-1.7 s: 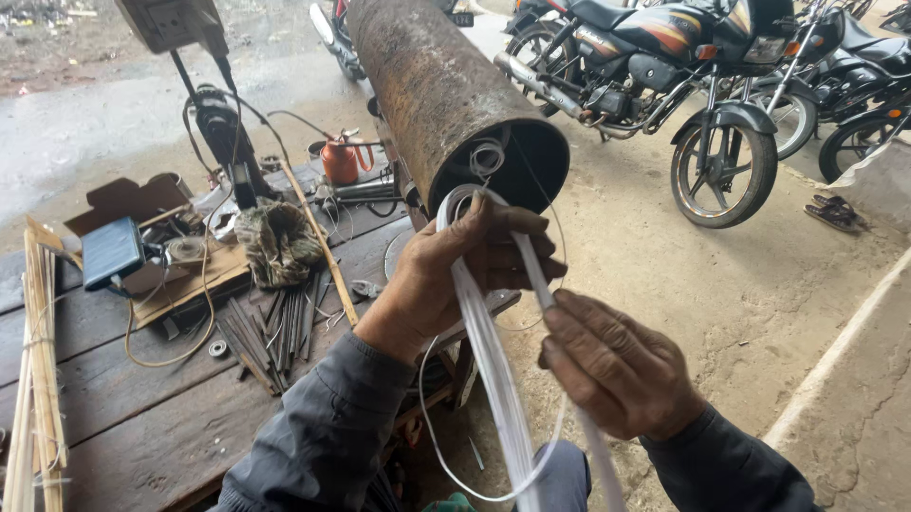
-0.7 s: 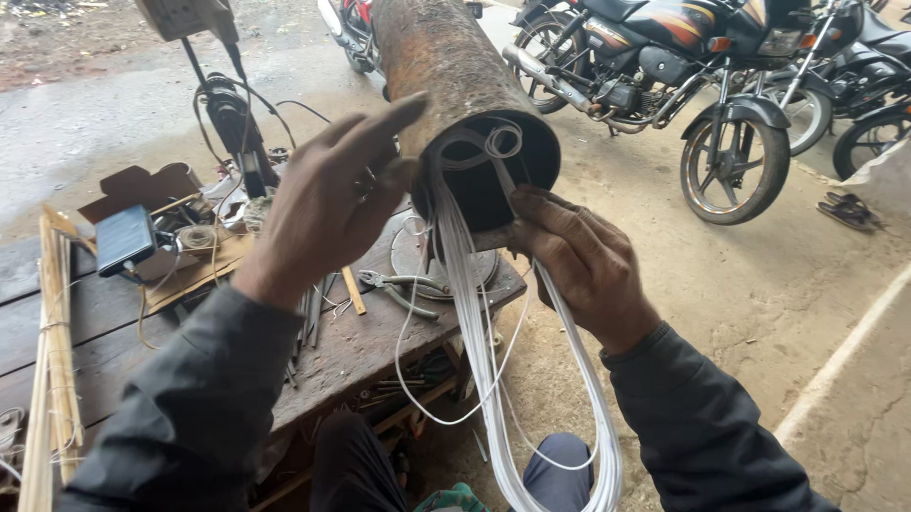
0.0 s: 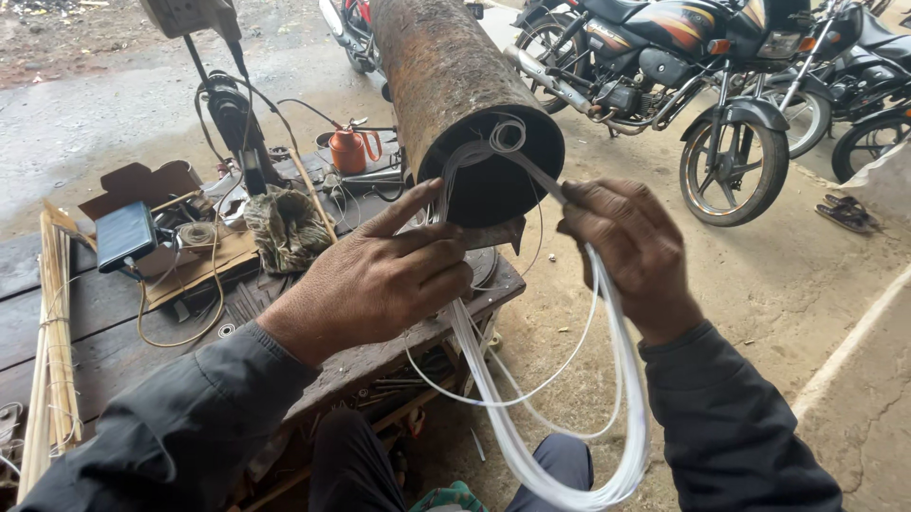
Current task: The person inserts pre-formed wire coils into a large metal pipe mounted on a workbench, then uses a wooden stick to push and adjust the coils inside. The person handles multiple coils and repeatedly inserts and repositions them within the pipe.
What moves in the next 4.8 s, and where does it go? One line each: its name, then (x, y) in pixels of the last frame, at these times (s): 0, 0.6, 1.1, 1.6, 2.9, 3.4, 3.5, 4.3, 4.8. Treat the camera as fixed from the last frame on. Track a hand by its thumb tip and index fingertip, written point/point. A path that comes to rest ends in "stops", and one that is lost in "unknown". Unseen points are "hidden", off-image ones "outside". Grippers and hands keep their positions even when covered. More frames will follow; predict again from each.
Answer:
white wire coil: (538, 327) (509, 298) (505, 296) (500, 289) (514, 266) (517, 245) (521, 248) (513, 254) (508, 248)
left hand: (449, 280)/(464, 273) (442, 243)/(452, 213) (441, 231)/(448, 202) (465, 263)/(463, 222) (457, 207)/(445, 157) (457, 201)/(441, 201) (460, 201)/(451, 191) (445, 236)/(461, 184) (449, 221)/(435, 198)
right hand: (547, 229)/(555, 215) (531, 196)/(527, 182) (532, 192)/(529, 174) (529, 175)/(523, 161) (515, 171)/(526, 120) (508, 149)/(528, 92) (515, 151)/(545, 84) (549, 202)/(532, 181) (538, 185)/(533, 173)

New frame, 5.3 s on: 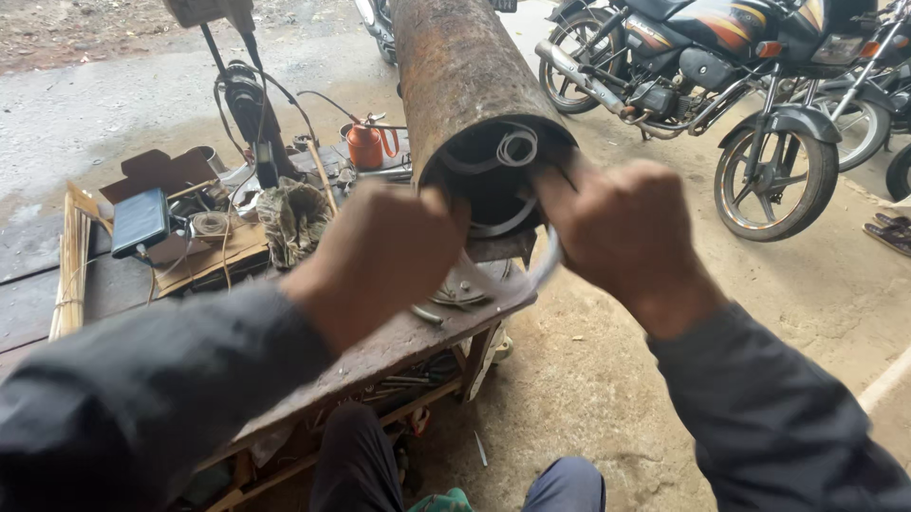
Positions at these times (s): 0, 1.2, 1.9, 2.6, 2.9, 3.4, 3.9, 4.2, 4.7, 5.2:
white wire coil: (505, 242) (497, 224) (455, 187) (447, 175) (444, 170) (438, 160) hidden hidden hidden (460, 166)
large rusty metal pipe: (473, 88) (473, 88) (462, 88) (454, 99) (452, 97) (454, 95) (453, 93) (454, 95) (455, 88) (459, 95)
left hand: (442, 221)/(429, 206) (446, 229)/(442, 213) (427, 159)/(457, 98) (424, 168)/(447, 72) (431, 173)/(446, 66) (405, 181)/(435, 73) (415, 190)/(443, 70) (420, 189)/(441, 70) (419, 190)/(440, 66) (413, 186)/(444, 72)
right hand: (533, 188)/(548, 178) (539, 205)/(540, 201) (476, 243)/(458, 196) (455, 202)/(453, 187) (461, 188)/(466, 186) (468, 239)/(451, 197) (445, 192)/(450, 190) (458, 182)/(455, 162) (461, 192)/(450, 172) (498, 282)/(516, 259)

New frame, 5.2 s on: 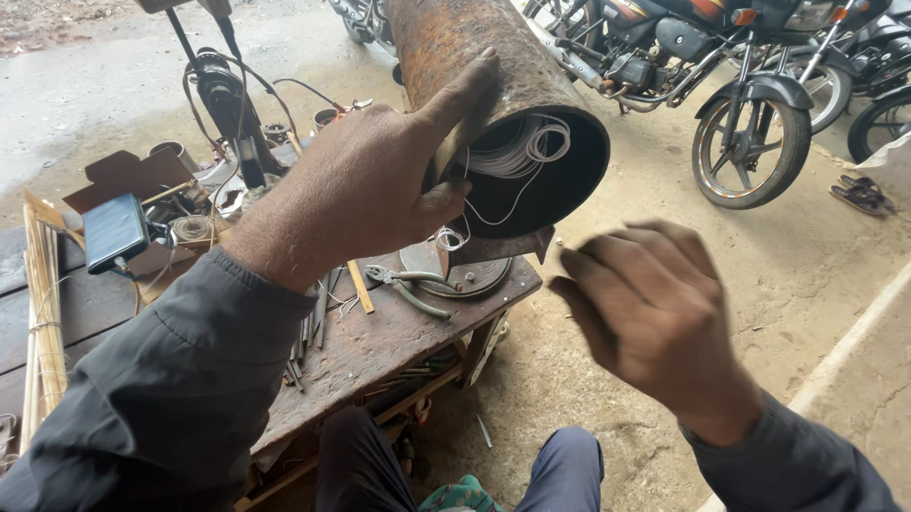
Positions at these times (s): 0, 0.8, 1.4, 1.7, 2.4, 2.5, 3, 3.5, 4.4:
white wire coil: (501, 159) (501, 159) (501, 159) (501, 159) (482, 181) (479, 183) (469, 195) hidden hidden
large rusty metal pipe: (491, 78) (429, 66) (457, 99) (489, 96) (481, 80) (485, 85) stops
left hand: (448, 182)/(485, 54) (610, 179)/(624, 58) (435, 185)/(430, 120) (521, 197)/(522, 123) (482, 215)/(492, 121) (477, 216)/(482, 127) (457, 283)/(439, 268) (458, 256)/(435, 260) (480, 238)/(488, 207)
right hand: (552, 283)/(570, 257) (510, 403)/(517, 384) (504, 426)/(505, 396) (526, 312)/(529, 267) (510, 237)/(497, 182) (518, 242)/(497, 190) (496, 232)/(493, 196) (515, 241)/(493, 199) (537, 273)/(532, 212)

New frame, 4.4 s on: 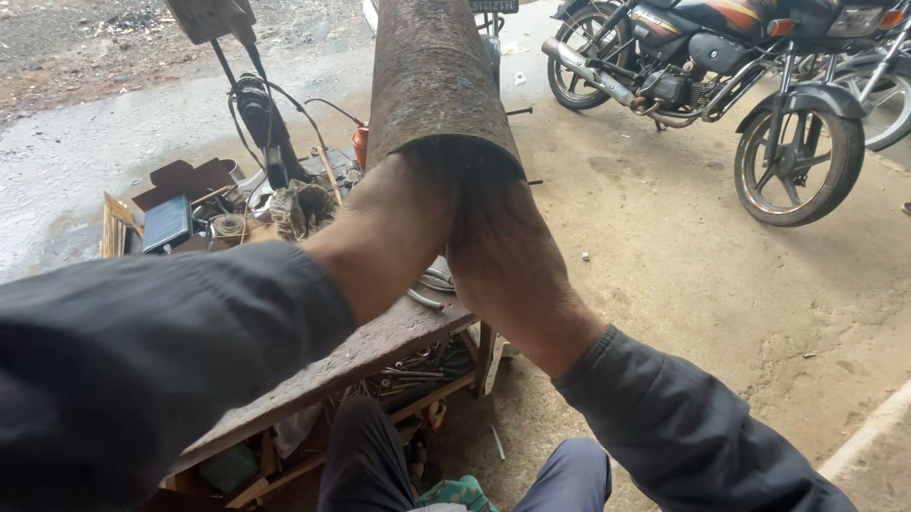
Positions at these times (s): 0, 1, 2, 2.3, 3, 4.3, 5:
large rusty metal pipe: (441, 92) (441, 92) (441, 92) (441, 92) (441, 92) (441, 92) (437, 114)
wooden stick: (332, 178) (332, 178) (332, 178) (332, 178) (332, 178) (511, 456) (633, 313)
left hand: (424, 216)/(435, 191) (378, 213)/(390, 184) (387, 226)/(381, 207) (403, 219)/(390, 203) (267, 305)/(260, 303) (353, 234)/(314, 164) (384, 224)/(333, 177)
right hand: (459, 241)/(453, 187) (448, 233)/(442, 200) (446, 222)/(439, 200) (455, 224)/(457, 213) (483, 394)/(485, 382) (717, 483)/(661, 453) outside/(722, 455)

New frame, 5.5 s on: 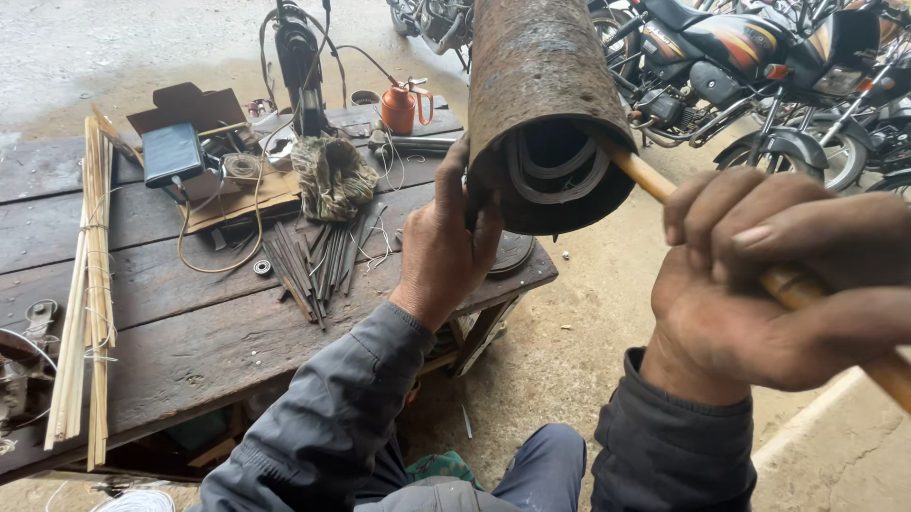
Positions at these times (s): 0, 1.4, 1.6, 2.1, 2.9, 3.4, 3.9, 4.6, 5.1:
large rusty metal pipe: (544, 85) (551, 76) (552, 72) (544, 60) (550, 67) stops
wooden stick: (754, 263) (673, 272) (709, 272) (790, 265) (864, 328) (902, 385) (884, 348) (729, 265) (719, 280)
left hand: (492, 199)/(459, 137) (591, 124)/(590, 95) (591, 126)/(592, 93) (619, 124)/(613, 102) (572, 260)/(596, 214) (566, 217)/(560, 188) (570, 236)/(567, 224) (559, 279)/(554, 268) (566, 280)/(554, 257)
right hand: outside/(762, 238) outside/(756, 367) (850, 440)/(736, 275) outside/(753, 199) outside outside/(748, 297) (871, 272)/(718, 221) (813, 419)/(691, 332) (776, 388)/(652, 316)

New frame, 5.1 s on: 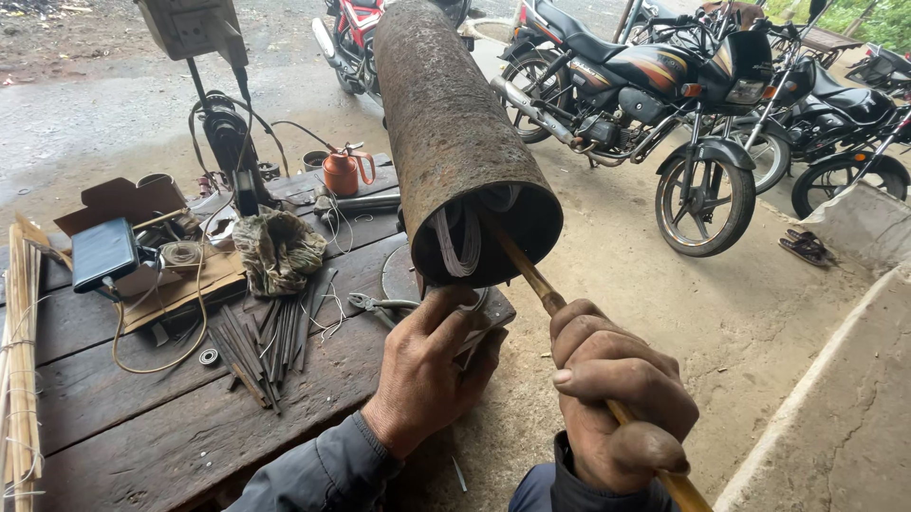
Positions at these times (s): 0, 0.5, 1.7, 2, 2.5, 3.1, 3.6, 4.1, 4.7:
white wire coil: (458, 242) (471, 244) (460, 230) (463, 243) (463, 243) (477, 234) (472, 222) (468, 213) (489, 222)
wooden stick: (591, 363) (578, 368) (610, 335) (573, 385) (558, 330) (618, 305) (617, 332) (719, 447) (406, 412)
left hand: (498, 340)/(482, 320) (465, 297)/(489, 264) (481, 293)/(488, 250) (621, 509)/(661, 496) (680, 484)/(698, 455) (479, 275)/(482, 271) (486, 261)/(485, 257) (484, 277)/(490, 258) (326, 368)/(339, 356)
right hand: (682, 448)/(572, 376) (648, 423)/(563, 391) (503, 236)/(499, 230) (508, 307)/(495, 301) (641, 414)/(629, 358) (637, 275)/(621, 252) (544, 200)/(530, 192) outside (528, 484)/(514, 443)

